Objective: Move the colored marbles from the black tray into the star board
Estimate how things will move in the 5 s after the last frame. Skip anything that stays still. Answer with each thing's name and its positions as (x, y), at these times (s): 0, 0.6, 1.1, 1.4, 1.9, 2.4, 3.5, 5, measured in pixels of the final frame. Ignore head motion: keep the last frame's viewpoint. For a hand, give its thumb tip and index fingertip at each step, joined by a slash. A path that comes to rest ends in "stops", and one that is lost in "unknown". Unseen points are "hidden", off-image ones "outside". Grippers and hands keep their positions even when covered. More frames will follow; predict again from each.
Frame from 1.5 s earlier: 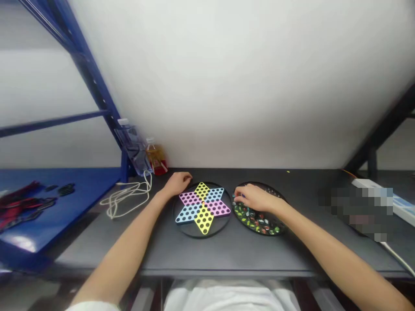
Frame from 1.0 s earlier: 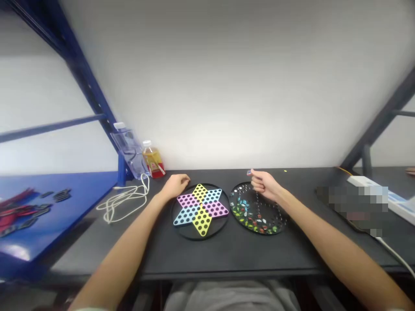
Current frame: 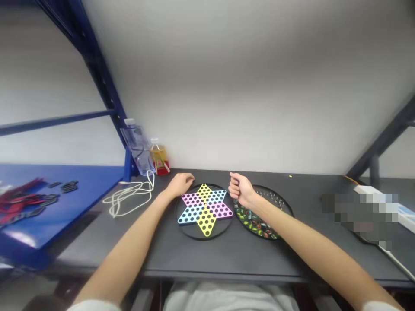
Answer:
handful of light blue marbles: (248, 208) (248, 208) (248, 208) (248, 208) (248, 208) (248, 208) (248, 208) (244, 199)
left hand: (192, 181)/(195, 181) (193, 181)/(195, 180) (193, 179)/(195, 179) (192, 177)/(193, 179) (181, 205)/(183, 202) (203, 198)/(204, 197) (231, 207)/(232, 203) (201, 183)/(201, 186)
right hand: (231, 175)/(239, 184) (223, 177)/(230, 187) (223, 178)/(225, 187) (223, 178)/(224, 187) (237, 175)/(238, 183) (259, 171)/(259, 179) (248, 191)/(247, 194) (244, 198)/(242, 200)

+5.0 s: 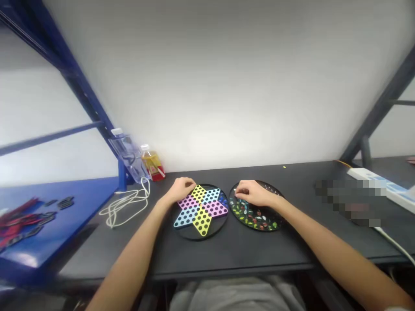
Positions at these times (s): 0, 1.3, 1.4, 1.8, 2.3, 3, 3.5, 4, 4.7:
handful of light blue marbles: (238, 195) (237, 184) (243, 180) (240, 191) (242, 182) (243, 197) (248, 181) (246, 200) (243, 190)
right hand: (238, 195)/(237, 197) (236, 181)/(238, 187) (241, 173)/(241, 183) (238, 193)/(241, 193) (242, 182)/(244, 186) (244, 201)/(244, 201) (245, 175)/(253, 184) (249, 205)/(247, 203) (242, 190)/(253, 196)

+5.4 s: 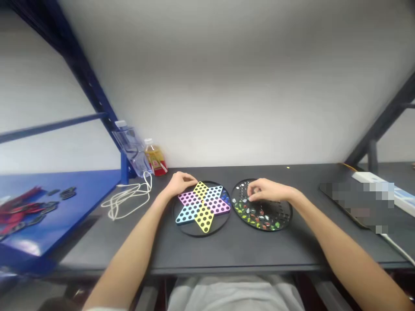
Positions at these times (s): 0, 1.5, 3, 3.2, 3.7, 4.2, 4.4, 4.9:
handful of light blue marbles: (250, 196) (225, 200) stops
handful of white marbles: hidden hidden hidden (249, 191) (245, 196) (237, 191) (234, 198) (254, 181)
left hand: (197, 182)/(197, 182) (192, 178)/(190, 184) (192, 179)/(190, 183) (191, 182)/(189, 182) (188, 177)/(186, 182) stops
right hand: (251, 200)/(252, 198) (217, 177)/(223, 188) (243, 188)/(239, 187) (250, 192)/(249, 192) (246, 197)/(245, 196) (237, 192)/(239, 192) (234, 200)/(235, 200) (248, 171)/(251, 181)

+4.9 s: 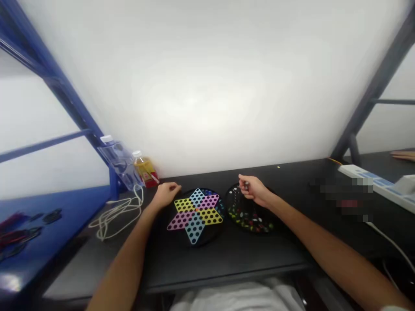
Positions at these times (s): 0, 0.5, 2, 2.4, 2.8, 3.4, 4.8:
handful of white marbles: (246, 185) (247, 209) (241, 210) (252, 175) (248, 182) (259, 215) (251, 211)
right hand: (240, 176)/(243, 184) (249, 214)/(247, 210) (242, 214)/(245, 214) (253, 168)/(251, 175) (248, 183)/(259, 193) (260, 216)/(264, 217) (253, 208)/(252, 211)

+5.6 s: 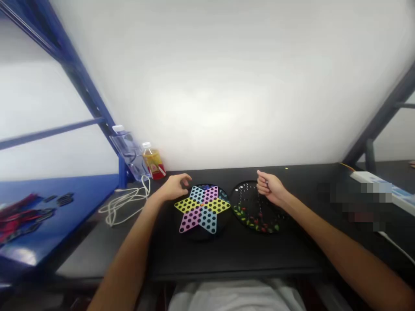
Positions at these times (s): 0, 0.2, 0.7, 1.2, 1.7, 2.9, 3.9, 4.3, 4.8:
handful of green marbles: hidden hidden hidden hidden hidden hidden hidden (250, 180) (242, 203)
left hand: (187, 192)/(191, 182) (183, 196)/(188, 187) (187, 192)/(190, 185) (188, 186)/(187, 186) (189, 182)/(188, 187) stops
right hand: (259, 172)/(267, 181) (259, 172)/(267, 181) (256, 174)/(265, 184) (246, 171)/(255, 179) (224, 174)/(231, 183) (246, 200)/(243, 200) (236, 201)/(239, 203) (250, 175)/(251, 183) (244, 205)/(244, 204)

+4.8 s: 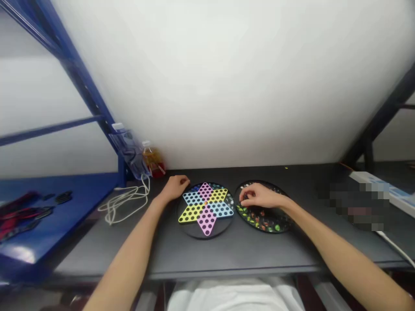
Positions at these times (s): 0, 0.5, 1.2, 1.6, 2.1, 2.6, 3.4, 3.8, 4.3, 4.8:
handful of green marbles: (242, 202) (252, 183) (245, 209) (251, 186) (255, 186) (277, 227) (285, 201) (285, 201) (269, 225) (269, 206)
right hand: (243, 204)/(243, 203) (249, 176)/(251, 186) (249, 214)/(246, 209) (250, 185)/(249, 189) (252, 181)/(259, 191) (282, 230)/(279, 227) (282, 190)/(285, 198) (282, 188)/(286, 205) (272, 230)/(271, 228) (274, 206)/(271, 208)

